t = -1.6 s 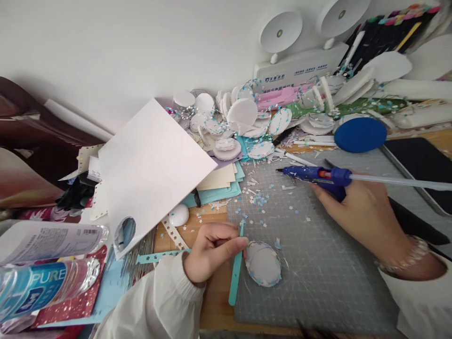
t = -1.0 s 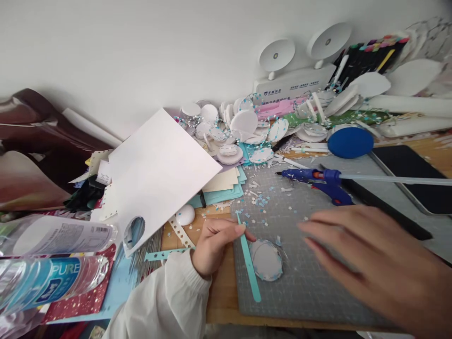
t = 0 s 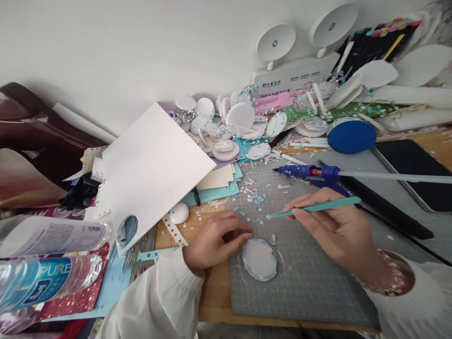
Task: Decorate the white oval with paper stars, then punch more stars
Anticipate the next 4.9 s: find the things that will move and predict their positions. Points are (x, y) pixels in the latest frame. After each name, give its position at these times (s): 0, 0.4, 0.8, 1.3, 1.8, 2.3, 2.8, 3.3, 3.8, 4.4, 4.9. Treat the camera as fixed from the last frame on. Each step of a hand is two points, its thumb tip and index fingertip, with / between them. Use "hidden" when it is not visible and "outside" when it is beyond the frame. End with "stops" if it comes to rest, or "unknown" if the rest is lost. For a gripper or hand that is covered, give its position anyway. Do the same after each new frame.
teal tweezers: (316, 207) (318, 202) (317, 199) (311, 199) (304, 211) (304, 218) (304, 219) (301, 219) (295, 213) (293, 216) (295, 210)
white oval with wire loop and paper stars: (259, 259) (263, 261) (250, 227) (251, 231) (251, 240) stops
tiny blue paper star: (269, 217) (271, 213) (272, 210) (269, 212) (264, 227) (265, 231) (264, 231) (263, 229) hidden hidden hidden
left hand: (250, 235)/(254, 234) (252, 242)/(255, 242) (240, 220)/(242, 212) (241, 222)/(242, 218) (244, 224)/(246, 225) (245, 226)/(247, 229) stops
right hand: (294, 210)/(293, 211) (299, 206)/(300, 207) (299, 202)/(301, 204) (294, 203)/(294, 206) (289, 214)/(289, 218) (285, 222)/(284, 223) (285, 226)/(284, 227) (282, 225)/(282, 225) (282, 218)/(283, 221) (277, 219)/(281, 226) (281, 212)/(285, 217)

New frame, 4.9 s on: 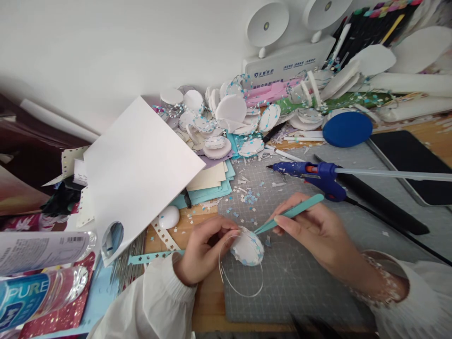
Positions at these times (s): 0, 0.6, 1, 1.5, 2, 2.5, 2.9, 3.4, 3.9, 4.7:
teal tweezers: (290, 214) (284, 219) (276, 220) (283, 213) (282, 218) (297, 201) (346, 215) (290, 213) (296, 217) (284, 229)
white oval with wire loop and paper stars: (246, 247) (247, 247) (248, 253) (246, 246) (244, 249) (244, 251) (244, 251) (246, 250) (247, 257) (247, 257)
left hand: (240, 232)/(240, 236) (240, 232)/(241, 236) (239, 235)/(241, 238) (238, 231)/(238, 236) (236, 230)/(236, 235) (236, 229)/(236, 234) (240, 232)/(241, 237) (238, 227)/(249, 221) (236, 226)/(245, 219) (239, 231)/(243, 234)
right hand: (275, 216)/(279, 220) (270, 222)/(275, 230) (266, 222)/(271, 227) (274, 216)/(275, 219) (270, 221)/(273, 227) (287, 204)/(288, 206) (303, 204)/(309, 203) (276, 213)/(276, 215) (278, 217)/(278, 220) (270, 233)/(276, 234)

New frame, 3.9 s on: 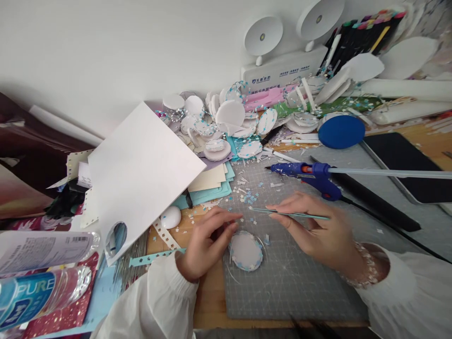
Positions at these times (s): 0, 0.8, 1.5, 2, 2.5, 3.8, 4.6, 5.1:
blue hot glue gun: (307, 171) (307, 171) (307, 171) (307, 171) (307, 171) (307, 171) (308, 167) (307, 195)
teal tweezers: (292, 214) (281, 225) (280, 214) (280, 216) (291, 243) (154, 241) (232, 250) (232, 255)
white oval with wire loop and paper stars: (246, 250) (246, 250) (246, 250) (246, 250) (246, 250) (259, 254) stops
tiny white paper star: hidden (238, 227) (242, 230) (244, 231) (246, 202) (141, 188) (237, 208) (241, 214)
left hand: (236, 225)/(244, 218) (239, 229)/(243, 231) (241, 232)/(245, 236) (241, 234)/(246, 237) (246, 232)/(253, 230) (150, 204)/(155, 231) (244, 225)/(226, 244) (245, 234)/(224, 246)
right hand: (275, 214)/(275, 217) (268, 229)/(273, 229) (268, 218)/(276, 217) (268, 219)/(275, 221) (280, 235)/(274, 244) (273, 242)/(279, 269) (307, 182)/(308, 178) (296, 208)/(309, 219)

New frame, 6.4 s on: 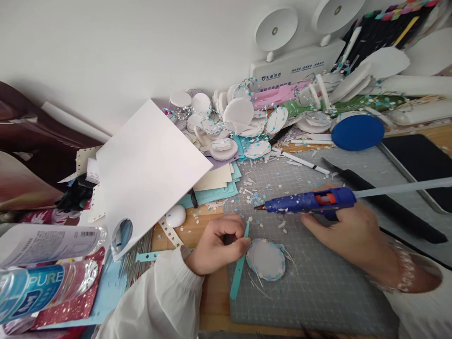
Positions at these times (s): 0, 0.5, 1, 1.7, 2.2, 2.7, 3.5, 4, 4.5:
blue hot glue gun: (314, 202) (324, 170) stops
teal tweezers: (240, 261) (243, 259) (237, 249) (329, 198) (319, 204) (322, 205) (317, 217) (312, 218) (310, 217)
white oval with wire loop and paper stars: (266, 259) (266, 259) (266, 259) (266, 259) (258, 261) (259, 265) (263, 242) stops
tiny white paper star: (250, 218) (245, 215) (229, 204) (274, 205) (275, 223) (275, 222) (269, 231) stops
left hand: (252, 240)/(230, 250) (253, 236)/(234, 254) (237, 220)/(235, 240) (254, 230)/(255, 233) (254, 238)/(255, 243) (254, 248)/(261, 245) (250, 235)/(253, 233) (252, 237)/(254, 233) (253, 238)/(253, 233)
right hand: (306, 205)/(311, 203) (316, 186)/(332, 176) (296, 253)/(273, 244) (311, 196)/(310, 195) (310, 204)/(310, 205) (310, 205)/(311, 205) (299, 220)/(300, 221) (296, 220)/(296, 222) (296, 218)/(296, 222)

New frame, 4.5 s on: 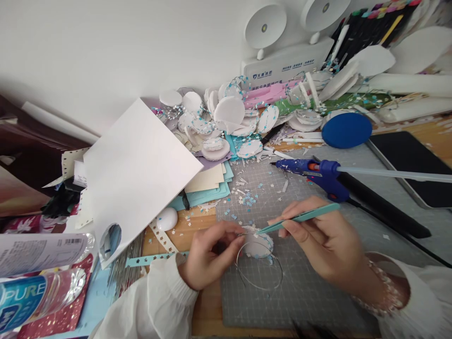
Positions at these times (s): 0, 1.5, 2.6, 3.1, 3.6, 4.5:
teal tweezers: (299, 218) (289, 214) (293, 215) (292, 217) (284, 217) (307, 196)
white oval with wire loop and paper stars: (256, 243) (251, 250) (249, 249) (250, 252) (251, 255) (247, 250)
right hand: (285, 220)/(286, 224) (278, 216)/(281, 218) (281, 218)/(286, 221) (280, 218)/(286, 223) (277, 215)/(278, 220) (299, 194)/(298, 195)

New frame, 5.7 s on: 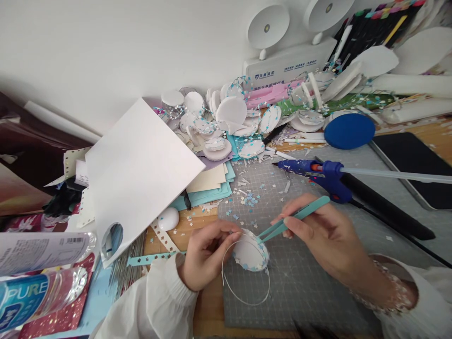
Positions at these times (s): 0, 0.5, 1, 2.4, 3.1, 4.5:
teal tweezers: (295, 218) (284, 217) (279, 217) (323, 226) hidden (294, 220)
left hand: (239, 235)/(241, 239) (239, 236)/(241, 239) (238, 233)/(239, 239) (234, 227)/(233, 229) (238, 234)/(238, 237) (237, 236)/(237, 241)
right hand: (285, 220)/(286, 220) (277, 215)/(279, 219) (278, 210)/(277, 213) (299, 227)/(302, 223) unknown

